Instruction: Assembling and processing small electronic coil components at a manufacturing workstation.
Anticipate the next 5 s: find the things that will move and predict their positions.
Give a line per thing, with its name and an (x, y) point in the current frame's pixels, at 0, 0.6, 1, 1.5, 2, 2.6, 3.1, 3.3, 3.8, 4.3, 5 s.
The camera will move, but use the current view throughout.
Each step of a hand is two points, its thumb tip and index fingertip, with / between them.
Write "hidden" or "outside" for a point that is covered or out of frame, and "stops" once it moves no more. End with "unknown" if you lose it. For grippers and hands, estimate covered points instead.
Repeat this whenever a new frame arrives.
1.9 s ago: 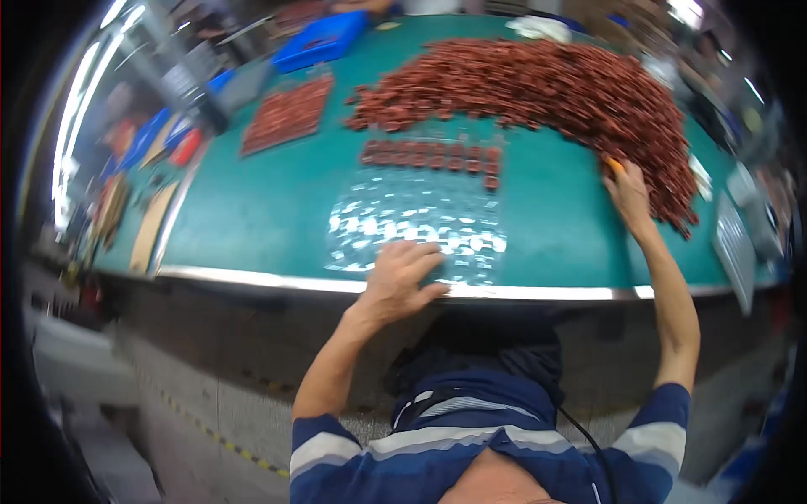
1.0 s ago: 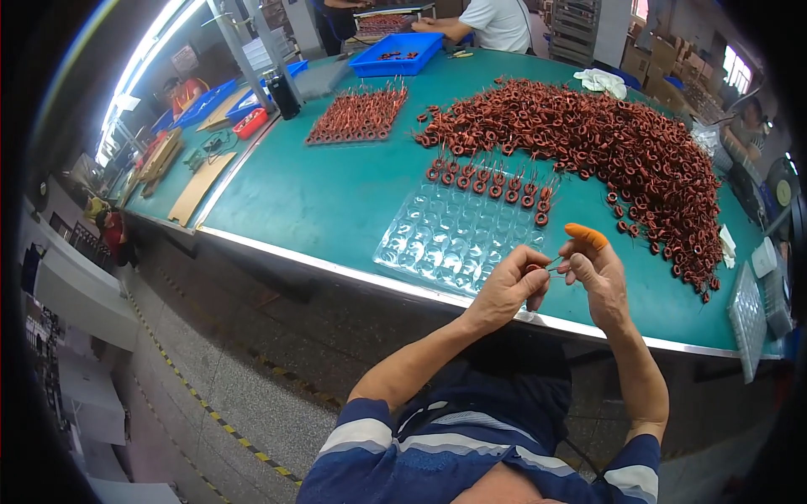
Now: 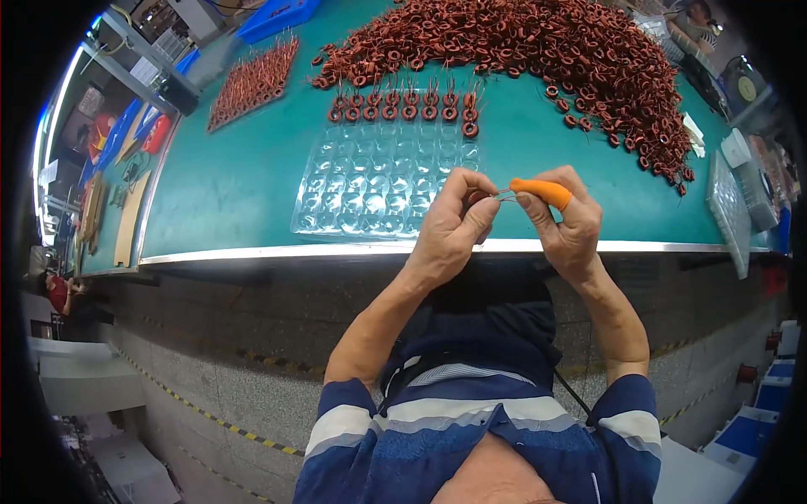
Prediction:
copper wire ring coil: (477, 198) (472, 193) (474, 210) (477, 231) hidden hidden (478, 214) (475, 211) (453, 220) (426, 119) (441, 123)
left hand: (495, 201)/(491, 195) (486, 202)/(489, 183) (455, 202)/(464, 203) (472, 231)/(480, 219) (464, 214)/(464, 200) (480, 247)/(483, 235) (480, 218)/(486, 199) (486, 211)/(492, 191) (466, 215)/(475, 205) (432, 114)/(433, 111) (454, 118)/(450, 116)
right hand: (521, 191)/(523, 180) (509, 191)/(494, 193) (505, 192)/(504, 180) (491, 218)/(491, 210) (486, 200)/(476, 212) (500, 219)/(497, 226) (506, 193)/(501, 201) (511, 193)/(496, 188) (501, 182)/(487, 193) (625, 138)/(631, 126) (644, 101)/(644, 85)

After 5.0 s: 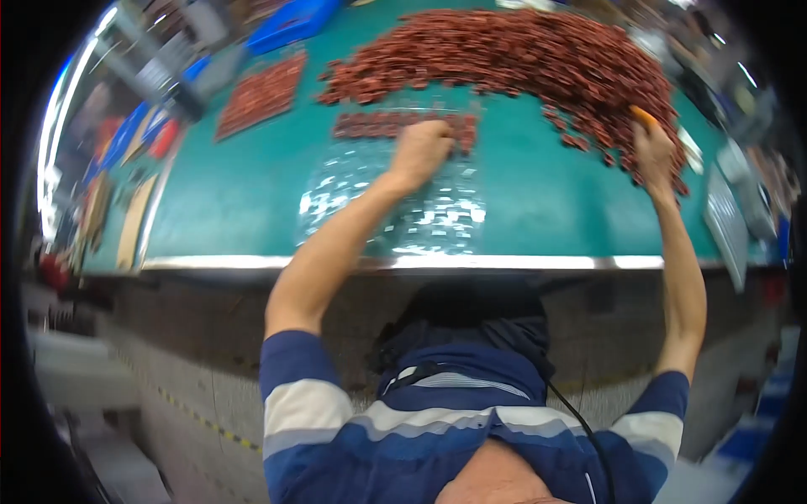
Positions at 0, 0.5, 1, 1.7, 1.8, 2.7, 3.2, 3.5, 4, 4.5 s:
copper wire ring coil: hidden hidden (515, 173) (504, 204) (514, 202) (498, 206) (488, 244) (484, 240) (520, 226) hidden
left hand: (451, 141)/(448, 138) (566, 147)/(553, 123) (535, 172)/(532, 170) (518, 205)/(518, 189) (525, 200)/(524, 187) (511, 212)/(513, 188) (499, 223)/(504, 237) (507, 246)/(516, 229) (523, 241)/(525, 220) (511, 257)/(511, 243)
right hand: (637, 122)/(637, 107) (591, 120)/(585, 111) (548, 164)/(539, 143) (537, 204)/(548, 196) (547, 202)/(552, 195) (541, 202)/(521, 202) (533, 226)/(523, 232) (534, 222)/(525, 225) (544, 211)/(531, 221) (535, 236)/(530, 246)

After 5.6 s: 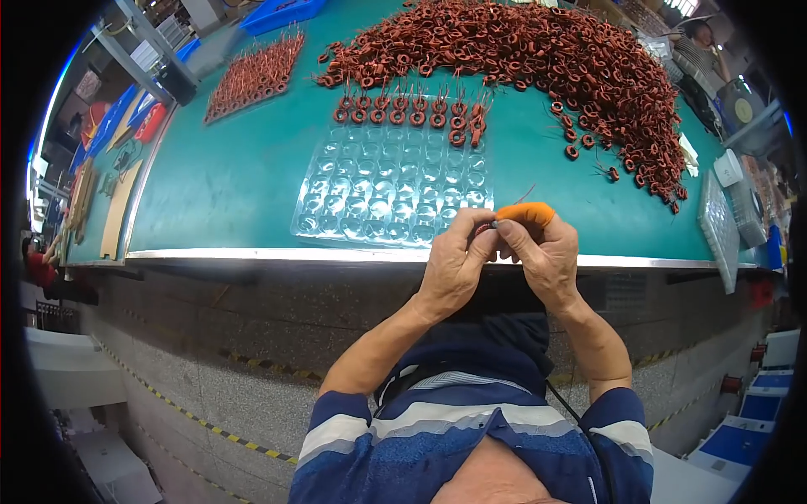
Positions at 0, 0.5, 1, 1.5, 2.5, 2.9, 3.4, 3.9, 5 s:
copper wire ring coil: (485, 231) (476, 156) stops
copper wire ring coil: hidden hidden hidden (517, 212) hidden hidden (518, 249) (505, 213) (509, 238)
left hand: (497, 231)/(497, 220) (468, 225)/(464, 206) (479, 227)/(477, 214) (523, 204)/(531, 199) (545, 267)/(553, 232) (554, 294)/(567, 264) (534, 261)/(534, 240) (519, 220)/(519, 204) (522, 242)/(528, 239)
right hand: (504, 222)/(504, 209) (480, 143)/(482, 137) (581, 161)/(585, 147) (529, 229)/(525, 189) (561, 211)/(543, 206) (570, 242)/(554, 238) (565, 236)/(563, 226) (549, 220)/(532, 203) (552, 234)/(540, 226)

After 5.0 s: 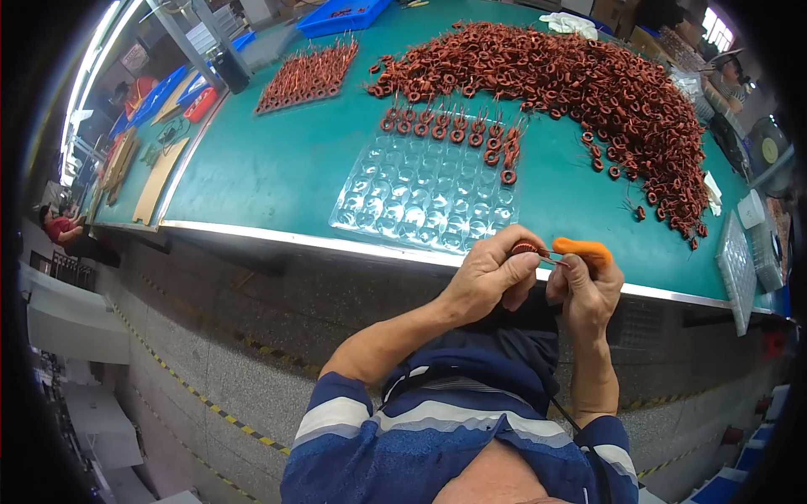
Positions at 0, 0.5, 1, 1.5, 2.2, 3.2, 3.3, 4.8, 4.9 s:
copper wire ring coil: (523, 251) (532, 239) (516, 239) (499, 240) (492, 238) (487, 173) stops
left hand: (535, 255)/(542, 254) (532, 250)/(533, 231) (508, 271)/(510, 260) (498, 243)/(506, 228) (501, 240)/(496, 223) (478, 241)/(482, 231) (476, 241)/(479, 230) (541, 274)/(553, 249) (538, 268)/(549, 243)
right hand: (563, 251)/(553, 243) (548, 234)/(533, 245) (532, 245)/(525, 256) (526, 231)/(518, 237) (512, 215)/(511, 209) (586, 174)/(589, 171) (582, 174)/(587, 169) (554, 246)/(550, 238) (557, 245)/(555, 237)

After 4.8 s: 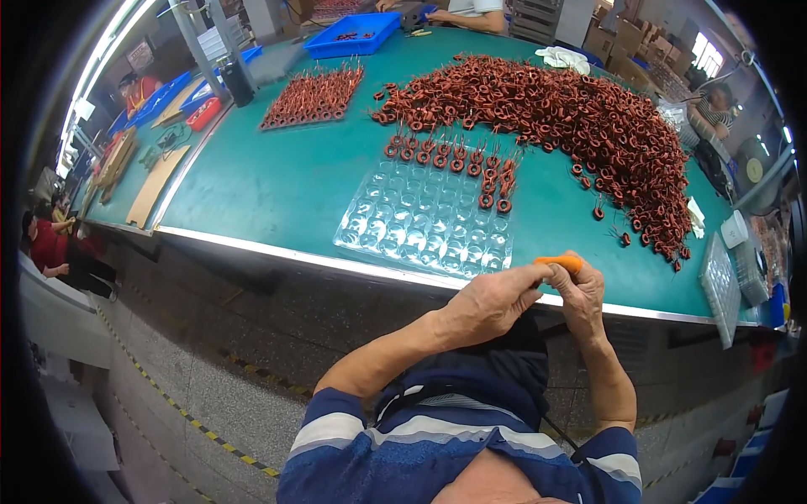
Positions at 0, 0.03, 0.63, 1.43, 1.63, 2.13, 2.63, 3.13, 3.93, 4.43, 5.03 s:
copper wire ring coil: hidden hidden (504, 259) (514, 278) (517, 279) (540, 282) hidden hidden (541, 266) (516, 267) (495, 255)
left hand: (534, 295)/(546, 271) (532, 289)/(542, 265) (521, 258)/(520, 257) (520, 273)/(524, 281) (527, 282)/(531, 280) (550, 288)/(554, 280) (563, 275)/(559, 257) (540, 301)/(542, 286) (546, 278)/(540, 261) (526, 270)/(531, 255) (501, 255)/(504, 251)
right hand: (546, 269)/(543, 262) (549, 268)/(547, 261) (554, 266)/(543, 255) (552, 265)/(543, 258) (553, 269)/(541, 266) (579, 275)/(563, 269) (579, 272)/(563, 274) (562, 273)/(556, 277) (564, 259)/(551, 269) (539, 265)/(536, 244) (529, 256)/(534, 239)

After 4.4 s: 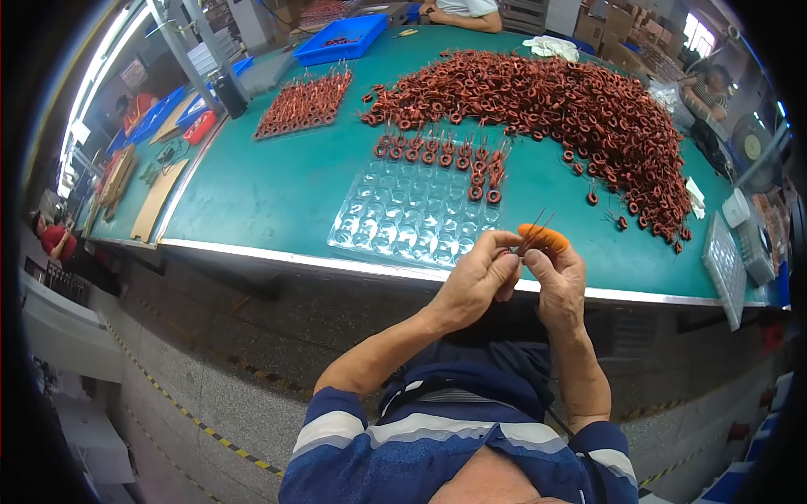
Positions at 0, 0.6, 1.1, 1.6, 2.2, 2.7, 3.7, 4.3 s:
copper wire ring coil: (507, 255) (487, 245) (475, 177) (460, 175) stops
copper wire ring coil: (620, 222) (620, 222) (620, 222) (620, 222) (575, 232) (523, 262) (505, 241) (507, 238)
left hand: (516, 257)/(522, 243) (492, 244)/(495, 240) (474, 248)/(467, 229) (477, 253)/(477, 239) (514, 250)/(512, 231) (520, 248)/(530, 254) (516, 241)/(520, 238) (514, 247)/(519, 229)
right hand: (530, 252)/(527, 231) (519, 243)/(525, 227) (483, 168)/(484, 163) (539, 170)/(538, 147) (582, 211)/(579, 198) (530, 251)/(537, 225) (543, 234)/(536, 236) (537, 238)/(520, 243)

